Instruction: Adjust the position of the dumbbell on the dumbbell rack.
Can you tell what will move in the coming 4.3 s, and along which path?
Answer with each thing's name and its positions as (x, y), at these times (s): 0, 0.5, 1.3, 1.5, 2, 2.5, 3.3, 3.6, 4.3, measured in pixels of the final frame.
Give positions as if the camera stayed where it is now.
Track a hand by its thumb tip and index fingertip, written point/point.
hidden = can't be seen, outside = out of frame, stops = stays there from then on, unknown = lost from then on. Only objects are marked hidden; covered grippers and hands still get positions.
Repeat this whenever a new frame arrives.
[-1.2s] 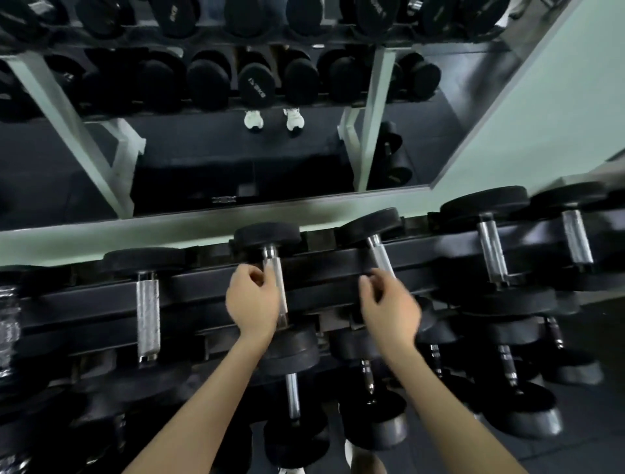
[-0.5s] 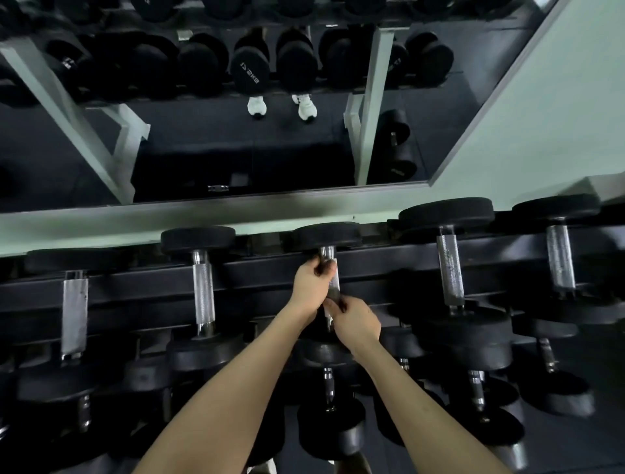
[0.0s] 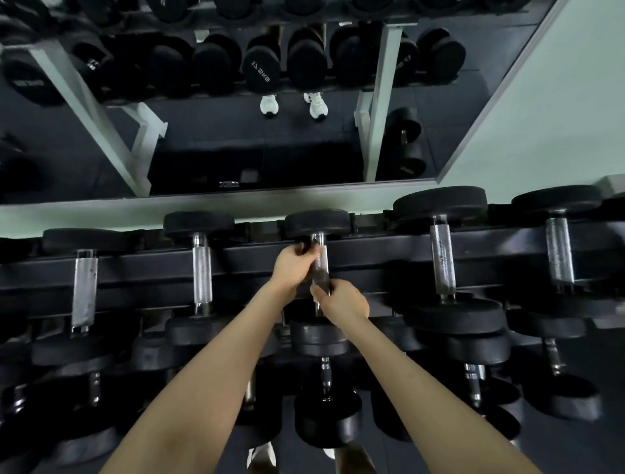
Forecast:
black dumbbell with chrome handle: (560, 250) (560, 250) (560, 250) (561, 250) (545, 250) (546, 253) (581, 256) stops
left hand: (318, 245)/(319, 248) (288, 296)/(294, 299) (433, 270)/(430, 270) (494, 243)/(501, 247) (578, 238)/(567, 242) (569, 243)/(558, 245) outside outside outside
right hand: (314, 282)/(320, 292) (409, 308)/(400, 304) (526, 296)/(519, 289) (577, 276)/(575, 271) (554, 278)/(549, 266) (557, 281)/(550, 268) outside outside outside

